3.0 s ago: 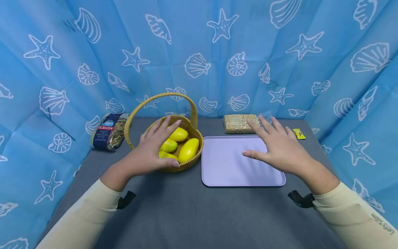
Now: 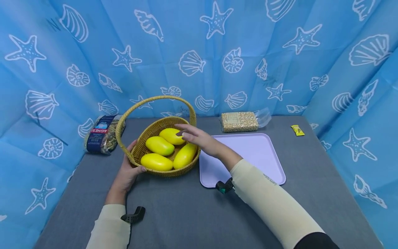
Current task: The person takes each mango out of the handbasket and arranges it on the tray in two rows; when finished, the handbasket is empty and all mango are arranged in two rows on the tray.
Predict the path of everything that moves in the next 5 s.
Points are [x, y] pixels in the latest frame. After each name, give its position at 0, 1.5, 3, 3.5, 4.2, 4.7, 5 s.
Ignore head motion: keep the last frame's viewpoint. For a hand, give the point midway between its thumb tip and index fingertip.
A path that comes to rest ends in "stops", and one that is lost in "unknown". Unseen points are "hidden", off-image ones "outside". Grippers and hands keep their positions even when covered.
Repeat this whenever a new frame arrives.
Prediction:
yellow mango: [185, 156] [176, 154] [227, 142] [229, 143] [225, 145] stops
right hand: [181, 130] [175, 152] [226, 138] [229, 142] stops

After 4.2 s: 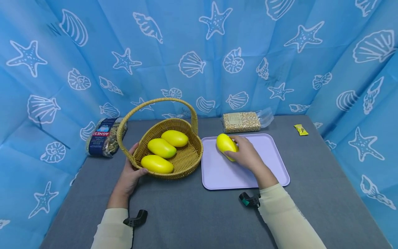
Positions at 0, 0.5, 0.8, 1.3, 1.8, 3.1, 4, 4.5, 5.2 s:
right hand: [231, 144] [230, 142] [230, 142] [233, 139] [239, 127] [186, 152] [160, 157] [158, 162] [158, 161]

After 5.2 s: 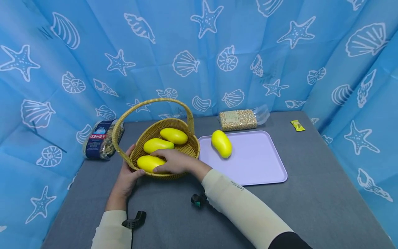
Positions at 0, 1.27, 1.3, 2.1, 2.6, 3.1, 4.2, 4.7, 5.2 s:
yellow mango: [152, 164] [171, 155] [172, 156] [205, 155] [228, 140] [247, 133] [245, 140] stops
right hand: [155, 162] [176, 155] [178, 156] [211, 156] [233, 141] [252, 134] [251, 139] stops

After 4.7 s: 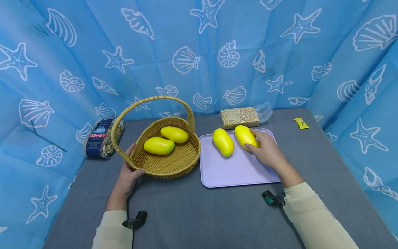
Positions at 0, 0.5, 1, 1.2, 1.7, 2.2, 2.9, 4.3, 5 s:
right hand: [253, 137] [253, 136] [258, 127] [259, 124] [257, 124] [238, 135] [201, 144] [160, 139] [158, 151]

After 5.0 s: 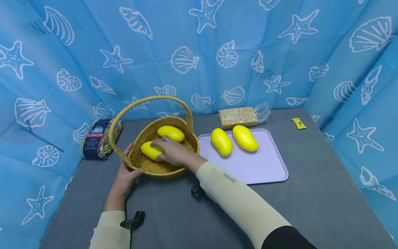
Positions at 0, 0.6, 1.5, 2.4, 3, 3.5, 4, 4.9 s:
yellow mango with green tip: [154, 151] [152, 155] [147, 154] [177, 155] [203, 159] [221, 169] [228, 170] [228, 170]
right hand: [157, 151] [158, 154] [154, 153] [185, 156] [210, 162] [226, 169] [231, 170] [231, 169]

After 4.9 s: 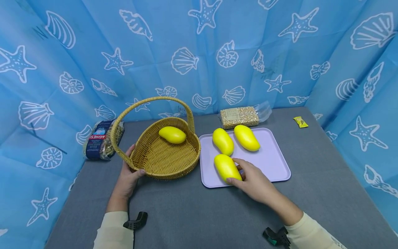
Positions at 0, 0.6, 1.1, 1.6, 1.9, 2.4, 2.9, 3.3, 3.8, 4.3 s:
yellow mango: [172, 135] [172, 135] [172, 135] [172, 135] [172, 135] [172, 135] [172, 135] [171, 134] [168, 134] [165, 140]
right hand: [233, 169] [237, 160] [244, 142] [231, 133] [216, 129] [193, 125] [181, 121] [172, 123] [168, 133] [169, 140]

